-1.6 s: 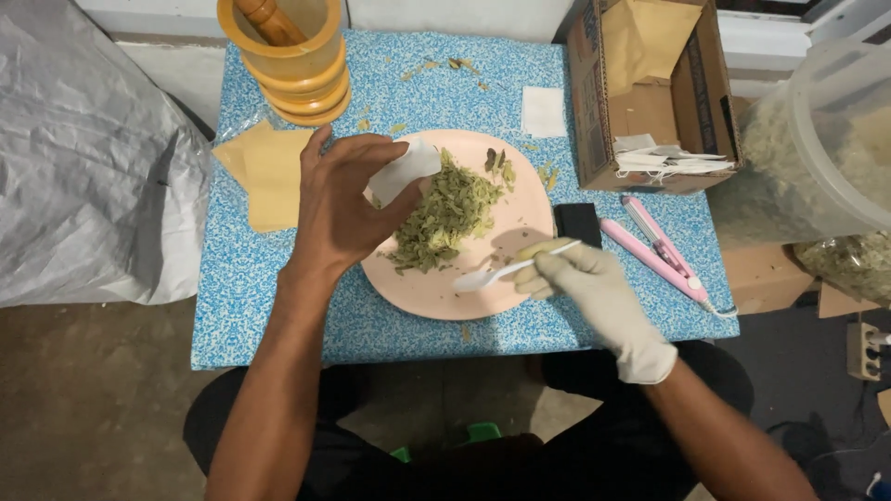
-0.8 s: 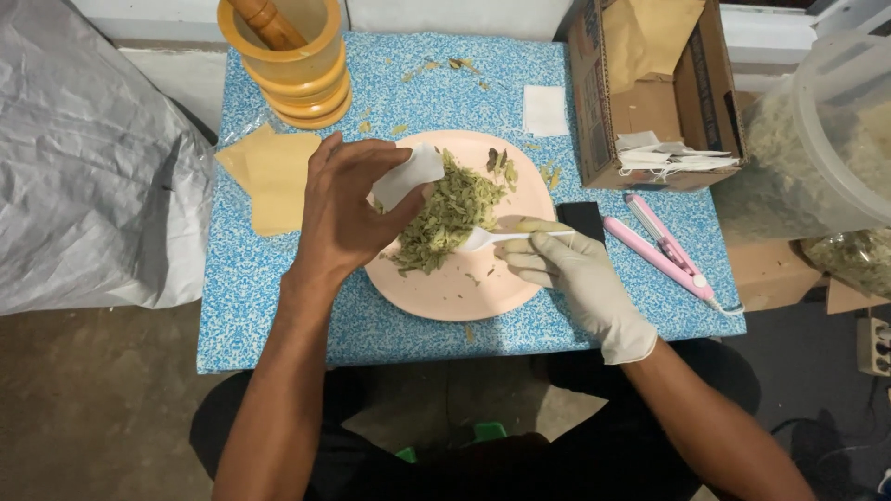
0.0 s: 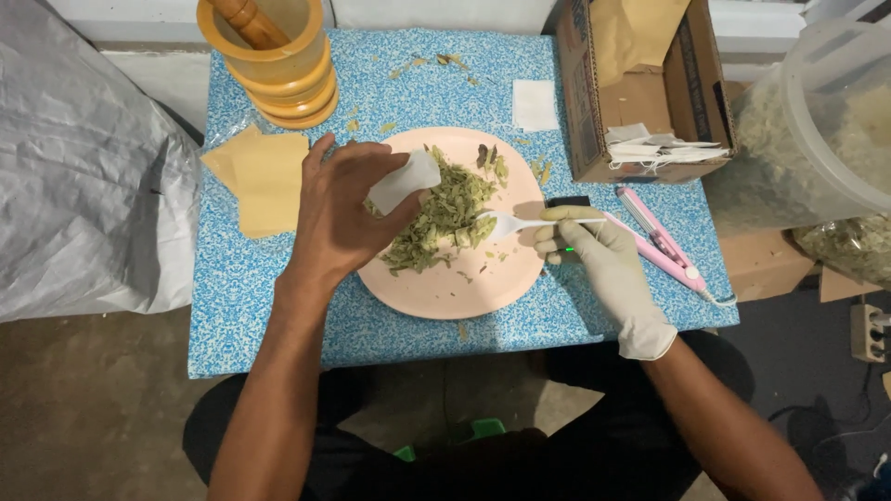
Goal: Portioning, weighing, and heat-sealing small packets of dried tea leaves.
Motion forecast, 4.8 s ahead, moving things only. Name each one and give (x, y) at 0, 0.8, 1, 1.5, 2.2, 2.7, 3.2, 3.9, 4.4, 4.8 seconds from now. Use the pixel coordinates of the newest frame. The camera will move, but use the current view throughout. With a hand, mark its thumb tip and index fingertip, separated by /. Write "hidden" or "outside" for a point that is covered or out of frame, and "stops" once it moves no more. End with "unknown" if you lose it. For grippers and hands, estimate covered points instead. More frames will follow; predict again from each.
white tea bag pouch: (405, 181) (435, 207) (436, 205) (435, 204) (437, 204) (436, 203) (435, 202) (419, 188) stops
white plastic spoon: (536, 223) (568, 191) (562, 185) (547, 188) (524, 194) (530, 184) (534, 180) (551, 206) (526, 205) (546, 198)
left hand: (423, 196)/(406, 161) (447, 223)/(440, 187) (448, 222)/(441, 184) (450, 222)/(437, 184) (451, 222)/(442, 184) (452, 220)/(441, 182) (452, 219)/(441, 181) (434, 205)/(427, 165) stops
right hand: (561, 221)/(544, 215) (598, 190)/(580, 180) (593, 186)/(573, 176) (571, 187)/(554, 177) (540, 196)/(523, 184) (550, 185)/(533, 179) (547, 183)/(533, 173) (570, 205)/(552, 199) (540, 201)/(521, 197) (567, 197)/(550, 190)

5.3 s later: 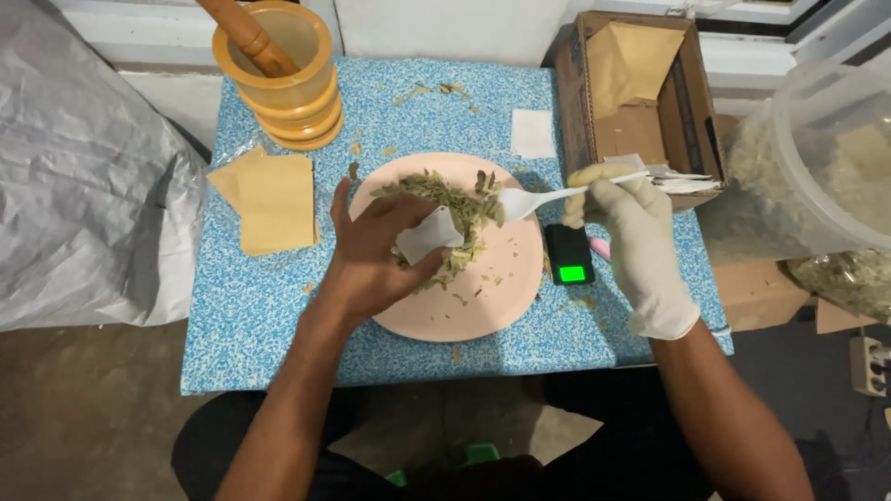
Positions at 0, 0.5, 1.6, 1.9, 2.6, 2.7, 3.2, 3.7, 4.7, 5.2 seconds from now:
white tea bag pouch: (429, 234) (429, 235) (411, 218) (409, 218) (413, 222) (414, 223) (414, 223) (414, 223) (428, 234) (420, 226)
white plastic spoon: (564, 193) (523, 198) (549, 225) (539, 232) (533, 230) (535, 228) (543, 213) (525, 222) (525, 207) (523, 209)
left hand: (445, 252)/(436, 211) (445, 252)/(434, 211) (427, 239)/(409, 202) (426, 239)/(413, 197) (428, 241)/(415, 201) (427, 241)/(414, 202) (426, 243)/(413, 204) (427, 241)/(412, 205) (440, 250)/(426, 210) (432, 244)/(418, 207)
right hand: (595, 182)/(574, 177) (539, 188)/(525, 185) (572, 220)/(555, 216) (558, 227)/(542, 224) (558, 226)/(541, 222) (559, 223)/(544, 217) (565, 214)/(549, 208) (545, 221)/(526, 216) (554, 207)/(538, 196) (548, 211)/(529, 204)

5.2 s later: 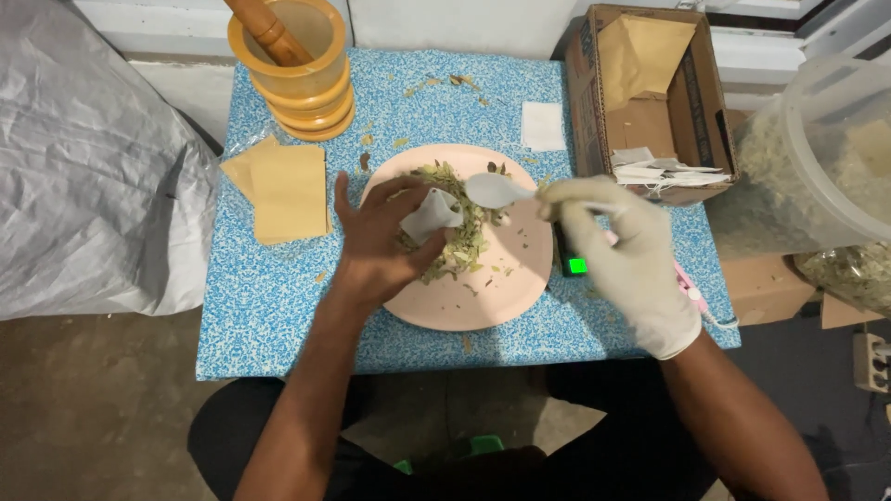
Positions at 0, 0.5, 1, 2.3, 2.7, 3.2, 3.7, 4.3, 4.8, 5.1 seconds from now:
white tea bag pouch: (432, 216) (423, 206) (425, 211) (441, 225) (437, 220) (415, 206) (416, 207) (424, 211) (442, 223) (441, 224)
white plastic spoon: (537, 198) (543, 243) (527, 229) (532, 199) (531, 198) (537, 264) (521, 244) (541, 241) (570, 191) (541, 196)
left hand: (444, 233)/(430, 197) (439, 226)/(426, 191) (437, 231)/(427, 193) (454, 241)/(445, 199) (453, 236)/(438, 197) (438, 220)/(427, 178) (435, 223)/(424, 178) (438, 229)/(434, 184) (451, 239)/(442, 197) (453, 241)/(447, 186)
right hand: (562, 200)/(543, 192) (564, 232)/(546, 234) (541, 226)/(525, 222) (552, 197)/(536, 189) (551, 198)/(532, 188) (566, 255)/(546, 256) (536, 239)/(518, 236) (561, 237)/(544, 231) (602, 191)/(581, 181) (567, 196)/(548, 186)

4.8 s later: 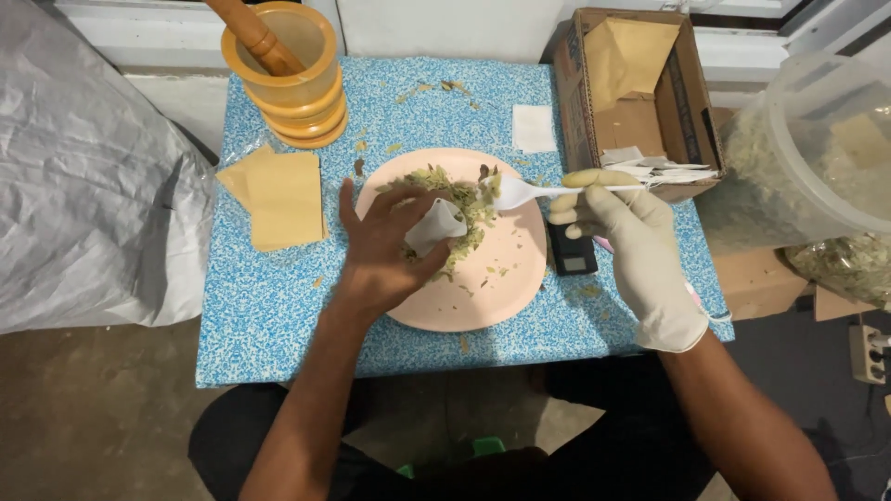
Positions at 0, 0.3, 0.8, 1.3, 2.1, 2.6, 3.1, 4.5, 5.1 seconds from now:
white tea bag pouch: (436, 225) (435, 226) (432, 222) (423, 213) (440, 218) (456, 212) (466, 211) (465, 207) (478, 220)
white plastic spoon: (560, 191) (529, 197) (510, 213) (517, 249) (494, 270) stops
left hand: (445, 241)/(435, 199) (447, 242)/(440, 189) (444, 239)/(436, 182) (437, 228)/(424, 169) (457, 235)/(439, 180) (454, 226)/(449, 182) (446, 217)/(446, 205) (446, 219)/(449, 185) (454, 224)/(470, 198)
right hand: (590, 190)/(570, 180) (556, 195)/(537, 186) (535, 216)/(518, 205) (529, 281)/(520, 265) (474, 250)/(482, 227) (492, 213)/(492, 196) (491, 205)/(488, 190) (485, 210)/(486, 198) (500, 211)/(499, 194)

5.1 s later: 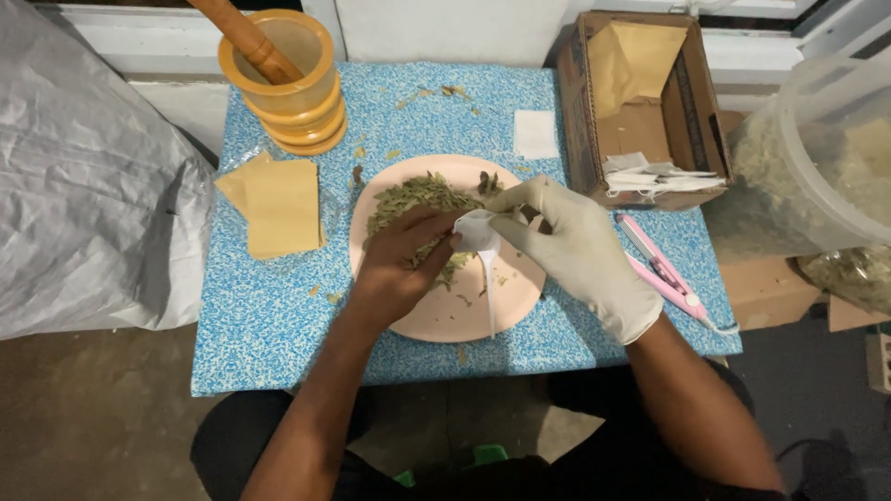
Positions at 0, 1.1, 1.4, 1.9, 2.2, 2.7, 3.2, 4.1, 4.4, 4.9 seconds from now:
white tea bag pouch: (475, 231) (485, 242) (474, 240) (475, 244) (477, 236) (471, 236) (408, 208) (395, 214) (393, 217) (395, 240)
white plastic spoon: (489, 281) (489, 281) (489, 281) (489, 281) (489, 281) (489, 281) (489, 281) (529, 269) (518, 262) (505, 257)
left hand: (450, 234)/(467, 208) (483, 268)/(481, 231) (467, 259)/(467, 240) (475, 271)/(473, 209) (491, 271)/(463, 190) (464, 259)/(459, 205) (426, 226)/(399, 184) (411, 225)/(385, 202) (412, 226)/(387, 201) (417, 249)/(388, 221)
right hand: (497, 222)/(497, 204) (516, 233)/(505, 187) (514, 231)/(502, 186) (496, 256)/(498, 247) (495, 247)/(502, 251) (473, 258)/(489, 234) (534, 288)/(490, 292) (535, 275)/(525, 265) (525, 263)/(514, 254) (515, 256)/(505, 249)

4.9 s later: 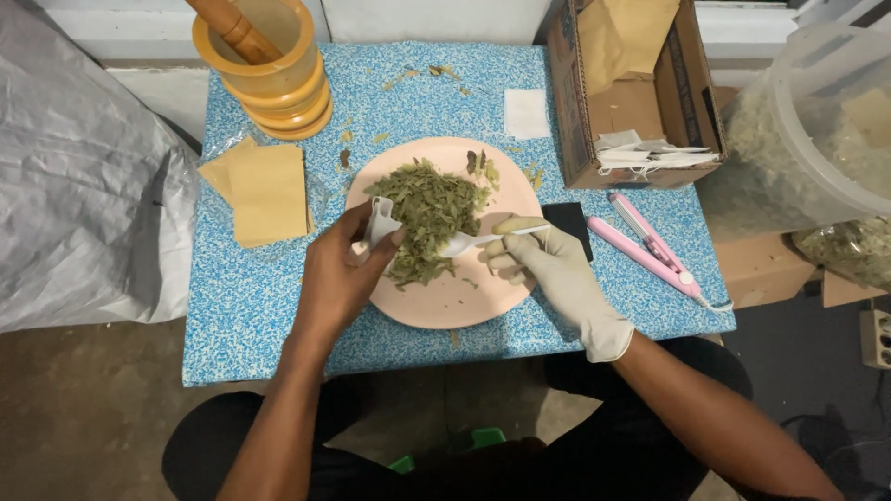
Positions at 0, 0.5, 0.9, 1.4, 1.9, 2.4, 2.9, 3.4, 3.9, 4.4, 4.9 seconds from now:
white tea bag pouch: (381, 224) (390, 230) (420, 238) (431, 242) (434, 243) (396, 224) (390, 224) (396, 228) (423, 242) (398, 228) (379, 219)
white plastic spoon: (491, 238) (518, 228) (542, 200) (505, 209) (496, 214) (517, 240) (491, 238) (508, 235) (501, 214) (492, 224) (466, 288)
left hand: (403, 232)/(374, 205) (412, 243)/(385, 210) (437, 252)/(417, 214) (444, 258)/(429, 215) (445, 257)/(430, 218) (416, 236)/(387, 198) (405, 238)/(380, 196) (415, 242)/(387, 199) (443, 256)/(423, 216) (419, 240)/(391, 205) (400, 235)/(369, 197)
right hand: (505, 238)/(495, 231) (532, 225)/(519, 222) (567, 199)/(555, 195) (523, 212)/(510, 207) (514, 217)/(490, 211) (542, 237)/(528, 234) (513, 234)/(501, 230) (535, 229)/(522, 225) (524, 215)/(517, 206) (536, 220)/(519, 215) (489, 285)/(479, 278)

